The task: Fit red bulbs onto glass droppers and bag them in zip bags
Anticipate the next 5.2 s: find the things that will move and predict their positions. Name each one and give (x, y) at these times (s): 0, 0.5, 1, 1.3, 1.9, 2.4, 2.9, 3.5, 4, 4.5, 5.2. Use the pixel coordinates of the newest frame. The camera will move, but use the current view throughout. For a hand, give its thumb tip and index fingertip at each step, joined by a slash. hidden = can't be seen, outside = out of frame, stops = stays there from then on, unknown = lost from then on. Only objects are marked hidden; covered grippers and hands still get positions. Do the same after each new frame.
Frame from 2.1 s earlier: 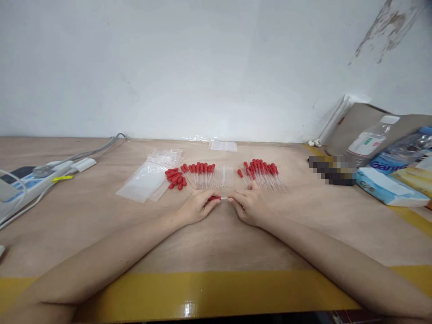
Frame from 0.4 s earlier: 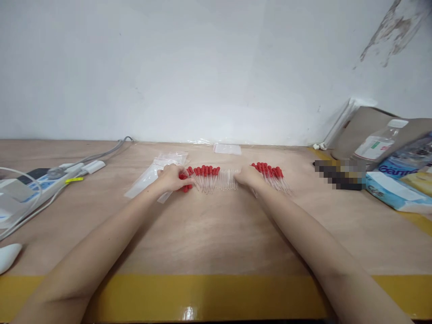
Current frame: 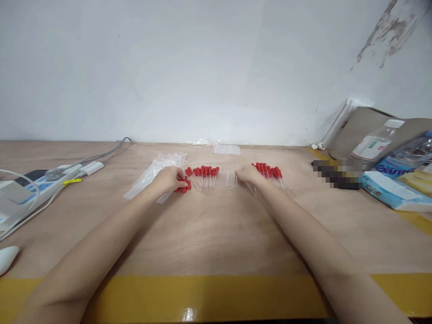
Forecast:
red rubber bulb: hidden (183, 178) (183, 178) (203, 180) (218, 192) (221, 199) (222, 201) (234, 174) hidden hidden hidden
clear glass dropper tube: (237, 177) (249, 183) (246, 184) (243, 184) (233, 193) (233, 199) (233, 201) (243, 181) hidden hidden hidden
left hand: (187, 185)/(184, 183) (184, 184)/(183, 177) (183, 184)/(182, 178) (207, 182)/(208, 181) (223, 196)/(225, 194) (226, 201)/(228, 203) (227, 203)/(229, 202) (222, 199)/(225, 185) (221, 201)/(223, 196) (220, 201)/(221, 198) (194, 190)/(183, 188)
right hand: (238, 172)/(239, 176) (250, 183)/(248, 174) (248, 188)/(245, 186) (248, 187)/(243, 185) (239, 197)/(232, 193) (237, 200)/(231, 199) (234, 201)/(234, 203) (245, 180)/(245, 185) (245, 173)/(249, 178) (247, 174)/(248, 172) (236, 178)/(238, 179)

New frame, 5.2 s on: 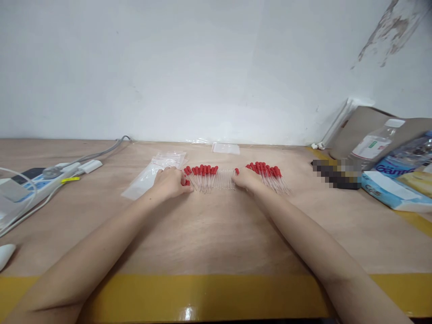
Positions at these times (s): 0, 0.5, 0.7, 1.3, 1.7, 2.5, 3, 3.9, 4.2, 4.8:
red rubber bulb: (186, 183) (201, 183) (217, 201) (221, 199) (221, 197) (221, 199) (221, 202) (243, 170) stops
clear glass dropper tube: hidden (242, 177) (238, 190) (232, 198) (232, 197) (232, 200) (232, 203) hidden hidden hidden
clear glass dropper tube: hidden hidden hidden hidden hidden hidden hidden hidden (235, 179) (235, 170)
left hand: (192, 189)/(182, 187) (199, 185)/(198, 186) (214, 202)/(217, 200) (223, 201)/(221, 200) (223, 199)/(221, 199) (225, 202)/(225, 202) (226, 204)/(225, 203) (219, 196)/(216, 196) (219, 195)/(216, 195) (216, 193)/(219, 189)
right hand: (235, 177)/(237, 178) (244, 177)/(242, 175) (245, 195)/(238, 193) (240, 201)/(235, 200) (240, 201)/(235, 199) (239, 199)/(232, 199) (233, 201)/(234, 206) (244, 172)/(248, 175) (234, 176)/(239, 178) (237, 173)/(238, 177)

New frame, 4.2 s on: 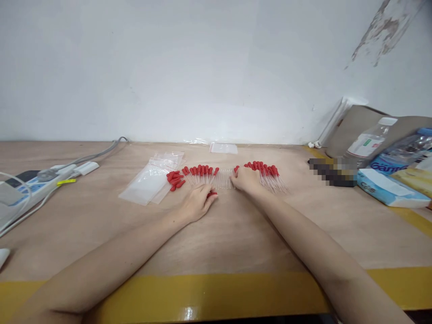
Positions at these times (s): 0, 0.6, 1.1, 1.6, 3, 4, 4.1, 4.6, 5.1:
red rubber bulb: (213, 192) (214, 189) (216, 191) (216, 198) (248, 172) hidden hidden hidden hidden
clear glass dropper tube: (232, 179) (233, 169) (228, 192) (227, 197) (256, 180) hidden hidden hidden hidden
glass dropper with red bulb: hidden hidden hidden hidden hidden hidden hidden (273, 174) (255, 158)
left hand: (216, 195)/(214, 195) (214, 193)/(217, 189) (216, 194)/(219, 192) (219, 198)/(221, 200) (219, 202)/(222, 189) (205, 186)/(204, 181) (190, 174)/(187, 173) (178, 170)/(175, 171) (177, 170)/(173, 172)
right hand: (232, 176)/(236, 178) (234, 172)/(236, 176) (237, 196)/(231, 192) (240, 197)/(228, 196) (250, 173)/(252, 181) (264, 202)/(268, 188) (262, 202)/(267, 188) (270, 193)/(275, 195) (262, 162)/(264, 168)

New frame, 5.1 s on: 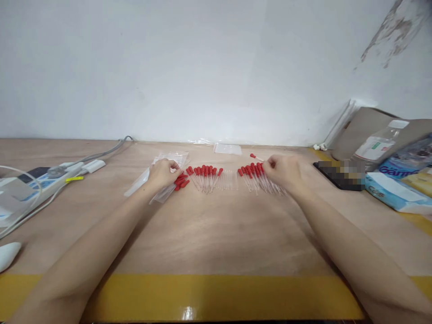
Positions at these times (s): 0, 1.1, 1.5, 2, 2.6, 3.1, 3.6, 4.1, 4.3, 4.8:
red rubber bulb: hidden (181, 176) (183, 175) (198, 183) (218, 194) (221, 201) (220, 203) (220, 204) (219, 204) (229, 182)
clear glass dropper tube: hidden hidden (235, 170) (236, 188) (231, 196) (232, 201) (231, 202) (231, 205) (231, 204) (240, 187)
left hand: (182, 170)/(178, 171) (187, 178)/(183, 179) (184, 177)/(180, 181) (223, 202)/(224, 199) (221, 197)/(223, 196) (224, 203)/(226, 205) (224, 205)/(226, 205) (226, 208)/(226, 205) (225, 207)/(225, 206) (219, 196)/(219, 183)
right hand: (268, 163)/(269, 170) (237, 177)/(241, 180) (238, 172)/(240, 177) (243, 192)/(238, 191) (238, 199)/(235, 199) (237, 200)/(234, 201) (237, 200)/(234, 201) (235, 203)/(235, 207) (233, 203)/(235, 208) (241, 188)/(244, 195)

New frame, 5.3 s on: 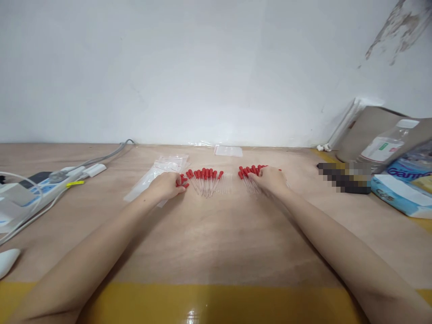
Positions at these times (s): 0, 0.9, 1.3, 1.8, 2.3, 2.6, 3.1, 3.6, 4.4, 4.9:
red rubber bulb: (184, 184) (217, 208) (220, 202) (219, 198) (221, 204) (219, 204) (219, 207) (227, 195) hidden hidden
clear glass dropper tube: hidden (236, 171) (232, 199) (231, 199) (232, 204) (231, 204) (230, 207) (237, 202) hidden hidden
left hand: (184, 188)/(179, 188) (210, 208)/(216, 206) (221, 204)/(223, 204) (219, 201)/(222, 200) (222, 206)/(225, 206) (224, 207)/(225, 207) (224, 209)/(225, 208) (220, 206)/(224, 191) (218, 202)/(218, 200) (184, 178)/(178, 177)
right hand: (250, 173)/(259, 181) (239, 177)/(239, 182) (243, 200)/(235, 198) (242, 201)/(235, 200) (238, 204)/(235, 204) (237, 204)/(236, 205) (232, 206)/(236, 212) (240, 201)/(243, 205) (243, 175)/(250, 183) (232, 179)/(235, 182)

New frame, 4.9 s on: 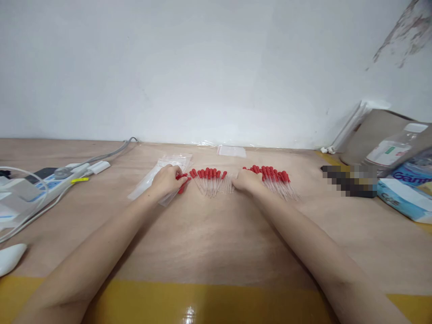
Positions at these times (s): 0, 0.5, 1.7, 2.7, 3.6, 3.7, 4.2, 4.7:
red rubber bulb: (181, 176) (184, 175) (222, 198) (224, 208) (282, 174) hidden hidden hidden
clear glass dropper tube: (233, 181) (240, 170) (234, 201) (233, 207) hidden hidden hidden hidden
left hand: (187, 177)/(182, 176) (185, 172)/(184, 177) (226, 201)/(228, 200) (229, 209)/(230, 208) (223, 205)/(227, 197) (224, 206)/(228, 197) (187, 186)/(187, 185) (180, 188)/(179, 190)
right hand: (235, 180)/(238, 182) (245, 177)/(243, 176) (241, 204)/(237, 202) (235, 205)/(239, 210) (279, 176)/(280, 180) (272, 177)/(273, 180) (230, 179)/(236, 180) (230, 176)/(232, 177)

